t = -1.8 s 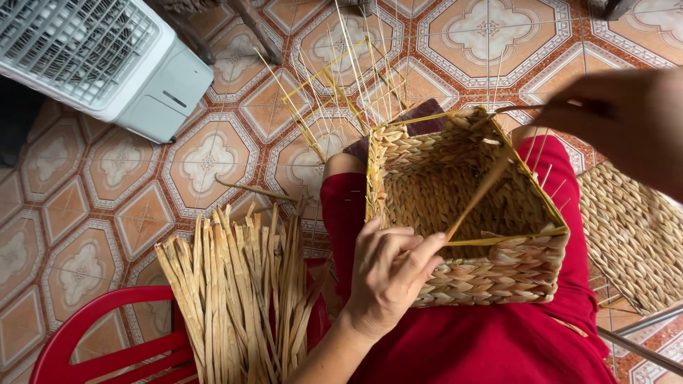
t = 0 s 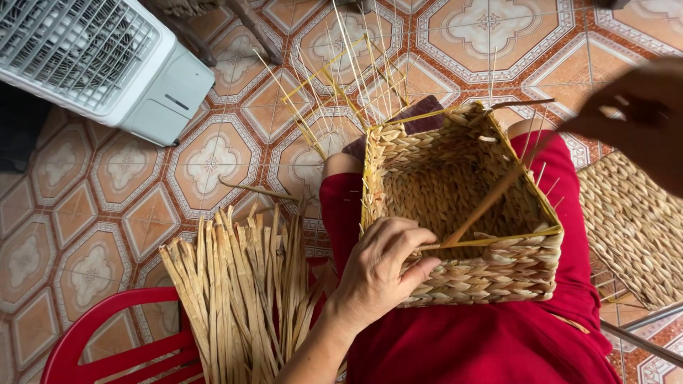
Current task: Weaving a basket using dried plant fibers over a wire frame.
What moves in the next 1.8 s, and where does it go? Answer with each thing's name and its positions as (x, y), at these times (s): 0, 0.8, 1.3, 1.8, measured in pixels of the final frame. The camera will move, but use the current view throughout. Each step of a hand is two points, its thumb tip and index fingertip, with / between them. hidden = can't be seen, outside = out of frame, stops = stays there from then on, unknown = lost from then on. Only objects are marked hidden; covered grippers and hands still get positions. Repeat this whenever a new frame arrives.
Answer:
long dried fiber strand: (494, 193) (502, 185) (482, 213) (523, 213)
left hand: (438, 262)/(431, 235) (463, 254)/(458, 252) (455, 247)/(467, 231) (460, 244)/(468, 231)
right hand: (548, 108)/(566, 102) (482, 281)/(482, 256) (500, 304)/(503, 288) (591, 160)/(585, 153)

